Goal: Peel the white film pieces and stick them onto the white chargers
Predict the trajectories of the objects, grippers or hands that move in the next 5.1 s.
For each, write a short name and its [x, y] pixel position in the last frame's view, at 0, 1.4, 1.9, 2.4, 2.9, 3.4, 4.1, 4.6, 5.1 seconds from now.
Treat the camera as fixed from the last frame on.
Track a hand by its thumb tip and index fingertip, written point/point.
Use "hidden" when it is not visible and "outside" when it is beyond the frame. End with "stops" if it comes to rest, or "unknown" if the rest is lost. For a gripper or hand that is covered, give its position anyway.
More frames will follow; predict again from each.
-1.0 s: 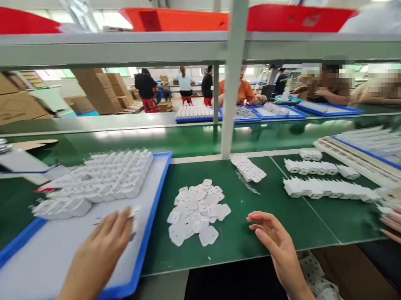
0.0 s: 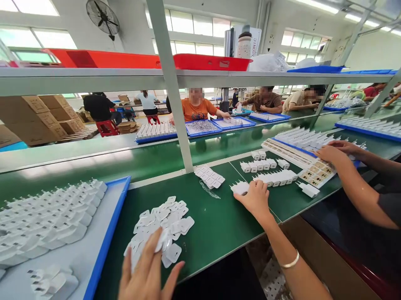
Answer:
pair of white chargers: [241, 188] [176, 253] [179, 254] [181, 253] [181, 254] [183, 256] [177, 256] [183, 262] [179, 253]
backing strip with white film pieces: hidden [173, 228] [174, 228] [175, 232] [175, 231] [176, 234] [172, 233] [176, 239] [178, 231]
white film piece: hidden hidden [194, 217] [184, 246] [183, 245] [185, 246] [180, 246] [187, 255] [182, 245]
left hand: [175, 262]/[173, 246] [183, 260]/[183, 235] [185, 260]/[184, 236] [186, 252]/[185, 234] [184, 251]/[184, 233] [182, 253]/[184, 234] [184, 256]/[183, 236] [191, 271]/[190, 247] [188, 259]/[186, 234]
right hand: [239, 192]/[249, 187] [181, 219]/[183, 226] [194, 212]/[194, 213] [184, 246]/[192, 255] [183, 240]/[194, 258] [183, 240]/[196, 257] [173, 249]/[193, 255] [174, 238]/[183, 236] [196, 217]/[198, 223]

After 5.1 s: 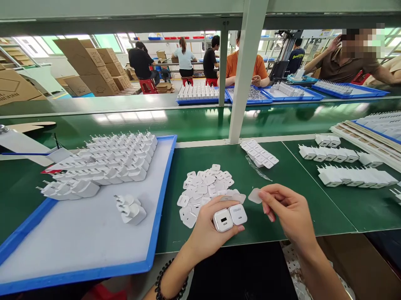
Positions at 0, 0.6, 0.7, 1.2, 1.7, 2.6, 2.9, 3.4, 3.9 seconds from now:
pair of white chargers: [230, 217] [227, 214] [228, 214] [230, 217] [231, 216] [229, 213] [228, 213] [226, 214] [228, 226]
backing strip with white film pieces: [232, 198] [226, 194] [226, 195] [228, 198] [226, 198] [225, 194] [225, 193] [224, 195] [228, 205]
white film piece: [238, 214] [233, 207] [234, 207] [235, 208] [235, 208] [234, 206] [234, 208] [232, 208] [236, 223]
white film piece: [256, 196] [230, 227] [228, 224] [228, 223] [228, 223] [224, 219] [221, 219] [219, 219] [222, 235]
left hand: [245, 229]/[242, 205] [232, 215]/[234, 198] [229, 215]/[234, 197] [229, 215]/[235, 199] [227, 214]/[235, 198] [229, 212]/[234, 196] [237, 217]/[237, 199] [236, 218]/[235, 199] [244, 232]/[241, 210]
right hand: [259, 192]/[258, 198] [232, 220]/[233, 225] [232, 217]/[234, 223] [233, 216]/[242, 224] [236, 218]/[252, 235] [229, 214]/[244, 231] [229, 214]/[240, 201] [210, 218]/[235, 194] [240, 213]/[240, 205]

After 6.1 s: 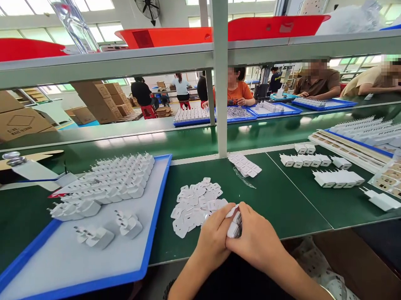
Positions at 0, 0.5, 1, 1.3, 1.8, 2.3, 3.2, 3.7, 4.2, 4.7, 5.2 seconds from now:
pair of white chargers: [234, 223] [222, 224] [219, 223] [219, 222] [219, 223] [220, 223] [220, 222] [224, 225] [224, 224] [220, 220] [219, 221]
backing strip with white film pieces: [229, 212] [223, 206] [216, 203] [216, 204] [217, 206] [217, 209] [216, 210] [219, 213] [225, 207] [220, 204] [218, 204]
white film piece: hidden hidden [238, 210] [229, 221] [228, 220] [229, 220] [228, 219] [233, 226] [232, 223] [228, 216] [226, 215]
white film piece: hidden hidden hidden hidden hidden hidden hidden hidden hidden [246, 213] [226, 227]
left hand: [233, 228]/[241, 210] [235, 235]/[235, 215] [232, 230]/[230, 210] [229, 227]/[228, 208] [228, 226]/[227, 208] [229, 227]/[228, 209] [232, 229]/[229, 212] [239, 239]/[236, 222] [237, 235]/[236, 219] [232, 226]/[229, 209] [225, 224]/[225, 208]
right hand: [233, 235]/[237, 225] [227, 202]/[231, 212] [238, 208]/[239, 202] [232, 217]/[238, 229] [230, 214]/[239, 231] [230, 213]/[241, 231] [224, 216]/[236, 225] [222, 212]/[231, 214] [232, 207]/[229, 214] [248, 215]/[244, 213] [227, 224]/[232, 234]

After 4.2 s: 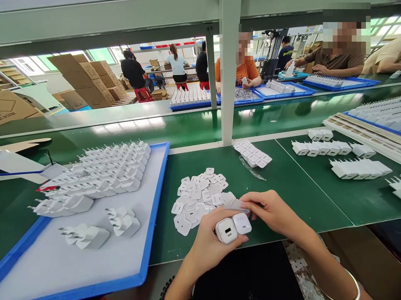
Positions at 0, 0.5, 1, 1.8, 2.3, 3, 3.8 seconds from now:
pair of white chargers: [233, 227] [229, 222] [228, 223] [229, 224] [228, 223] [229, 223] [224, 227]
backing strip with white film pieces: [233, 205] [226, 201] [225, 201] [224, 203] [224, 203] [225, 202] [220, 205]
white film piece: [242, 223] [237, 215] [235, 215] [235, 215] [234, 215] [234, 214] [232, 218]
white film piece: hidden [261, 215] [236, 231] [229, 232] [228, 231] [227, 231] [219, 233]
left hand: [249, 238]/[246, 219] [241, 227]/[238, 208] [233, 224]/[233, 207] [229, 222]/[234, 207] [227, 222]/[233, 206] [226, 222]/[232, 206] [233, 227]/[232, 210]
right hand: [242, 204]/[238, 213] [264, 217]/[258, 214] [238, 228]/[243, 238] [231, 226]/[242, 246] [232, 224]/[240, 247] [228, 225]/[241, 246] [229, 215]/[224, 203]

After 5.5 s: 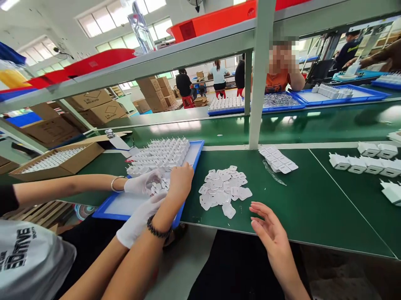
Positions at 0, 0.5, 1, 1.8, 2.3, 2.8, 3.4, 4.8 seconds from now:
pair of white chargers: [392, 193] [392, 193] [392, 193] [287, 211] [237, 233] outside outside [238, 211]
backing strip with white film pieces: hidden hidden [211, 153] [224, 188] [233, 215] [231, 280] outside [233, 194]
left hand: [192, 169]/[194, 173] [208, 159]/[205, 154] [218, 159]/[215, 165] [268, 226]/[278, 214] [243, 243]/[244, 224] outside outside [242, 212]/[243, 197]
right hand: [254, 219]/[252, 205] [273, 227]/[266, 218] [353, 206]/[363, 199] [289, 219]/[298, 213] unknown

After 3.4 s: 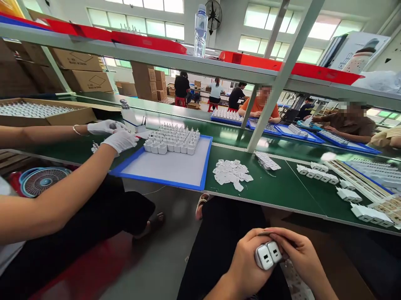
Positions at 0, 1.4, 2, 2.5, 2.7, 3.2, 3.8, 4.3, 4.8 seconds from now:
pair of white chargers: [268, 255] [250, 180] [257, 184] stops
backing strip with white film pieces: [263, 235] [249, 168] [255, 174] [256, 175] [254, 173] stops
left hand: [276, 262]/[282, 243] [254, 180]/[258, 169] [257, 182]/[263, 172] [259, 184]/[263, 173] [258, 182]/[261, 172] stops
right hand: [271, 235]/[265, 232] [267, 178]/[265, 183] [267, 178]/[265, 186] [272, 185]/[267, 189] [273, 181]/[269, 186] [266, 177]/[263, 186] stops

